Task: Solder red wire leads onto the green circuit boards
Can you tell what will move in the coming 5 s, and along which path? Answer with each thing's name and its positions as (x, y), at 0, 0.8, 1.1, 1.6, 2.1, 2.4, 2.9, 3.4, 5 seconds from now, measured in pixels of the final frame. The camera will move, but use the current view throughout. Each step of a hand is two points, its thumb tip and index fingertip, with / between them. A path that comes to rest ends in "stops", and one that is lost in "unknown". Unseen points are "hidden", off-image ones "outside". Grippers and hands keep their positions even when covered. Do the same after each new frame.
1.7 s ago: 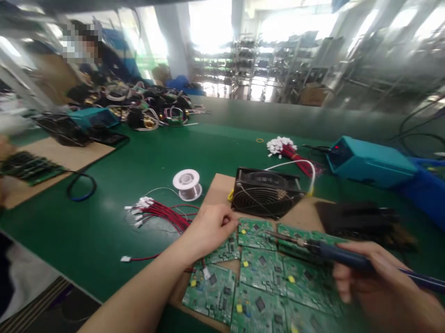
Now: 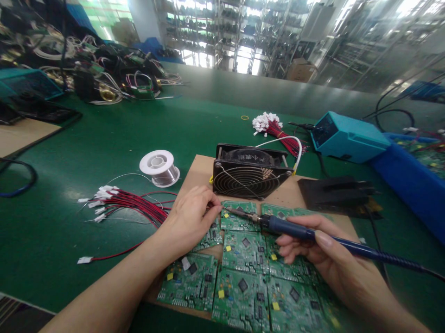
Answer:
blue soldering iron: (299, 231) (297, 232) (297, 232) (306, 230) (333, 236) (335, 237) (339, 237) (339, 237) hidden
red and black wire lead with white plug: (185, 256) (185, 257) (184, 256) (185, 256) (185, 256) (183, 255) (180, 254) (179, 254) (186, 209)
left hand: (217, 204)/(216, 210) (217, 204)/(216, 209) (216, 204)/(216, 209) (217, 203)/(216, 210) (217, 202)/(217, 207) (216, 203)/(216, 210) (216, 205)/(216, 214) (217, 205)/(215, 214) (113, 220)/(120, 217)
right hand: (312, 228)/(290, 223) (309, 228)/(288, 223) (309, 229)/(287, 224) (315, 224)/(293, 220) (352, 229)/(323, 226) (355, 228)/(324, 227) (358, 227)/(332, 226) (361, 234)/(333, 229) unknown

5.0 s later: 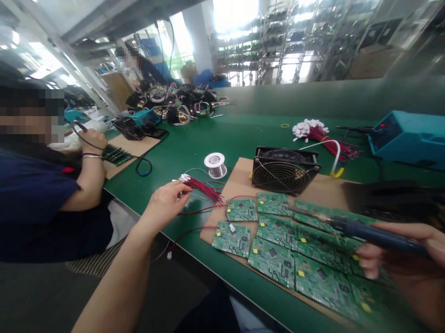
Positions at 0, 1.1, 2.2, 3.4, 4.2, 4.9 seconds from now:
blue soldering iron: hidden (393, 245) (388, 233) (387, 234) (355, 235) (337, 237)
red and black wire lead with white plug: hidden (168, 163) (273, 232) (277, 225) (252, 214) (249, 214)
left hand: (191, 193)/(194, 193) (172, 166)/(175, 158) (274, 232)/(271, 231) (272, 220)/(270, 225) (258, 215)/(256, 219) (256, 214)/(253, 219)

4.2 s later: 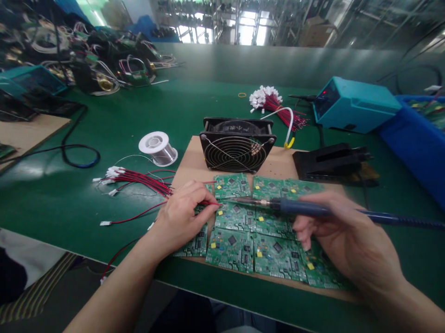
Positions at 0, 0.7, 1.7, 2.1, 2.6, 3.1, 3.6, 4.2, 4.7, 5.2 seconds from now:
blue soldering iron: (306, 209) (290, 214) (287, 215) (287, 215) (288, 215) (291, 213) (295, 212) (293, 214) stops
right hand: (324, 197)/(304, 203) (306, 204)/(289, 208) (302, 207)/(287, 210) (302, 207)/(287, 210) (303, 206)/(287, 209) (306, 205)/(289, 207) (308, 205)/(291, 207) (307, 206)/(290, 210) (304, 206)/(286, 210) (303, 206)/(285, 210)

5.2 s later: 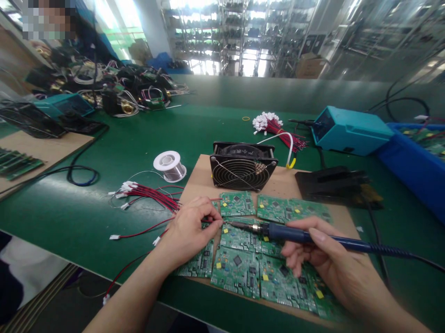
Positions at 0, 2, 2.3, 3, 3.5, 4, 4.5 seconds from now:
blue soldering iron: (296, 235) hidden hidden (313, 231) (316, 231) (314, 236) (314, 241)
red and black wire lead with white plug: (209, 220) (185, 219) stops
red and black wire lead with white plug: hidden hidden (128, 211) (174, 237) (212, 237) (203, 245) (201, 252)
left hand: (217, 217)/(217, 224) (107, 188)/(117, 188) (85, 215)/(95, 210) (161, 241)/(167, 231) (209, 233)/(210, 238) (197, 245)/(203, 251) (191, 250)/(204, 250)

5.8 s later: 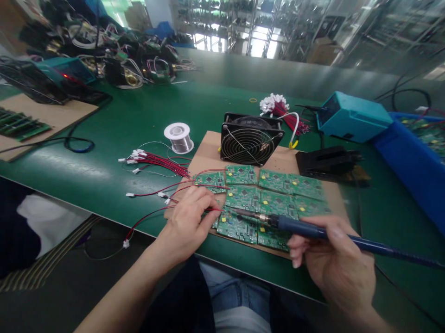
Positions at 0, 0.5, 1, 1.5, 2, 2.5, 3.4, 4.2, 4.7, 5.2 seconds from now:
blue soldering iron: (309, 230) (298, 230) (296, 230) (296, 229) (295, 229) (294, 230) (294, 229) (298, 228) (305, 230) (297, 228)
right hand: (324, 221)/(306, 220) (312, 224)/(297, 223) (311, 221)/(295, 223) (309, 219)/(295, 224) (308, 219)/(294, 224) (307, 218)/(293, 224) (307, 222)/(293, 222) (311, 217)/(296, 221) (320, 219)/(304, 223) (311, 216)/(296, 221)

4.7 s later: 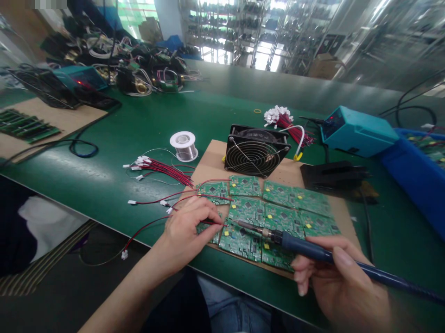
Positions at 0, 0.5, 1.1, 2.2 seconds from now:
blue soldering iron: (313, 252) (304, 248) (302, 249) (309, 250)
right hand: (329, 241)/(311, 243) (319, 236)/(303, 240) (317, 236)/(301, 242) (327, 239)/(308, 241)

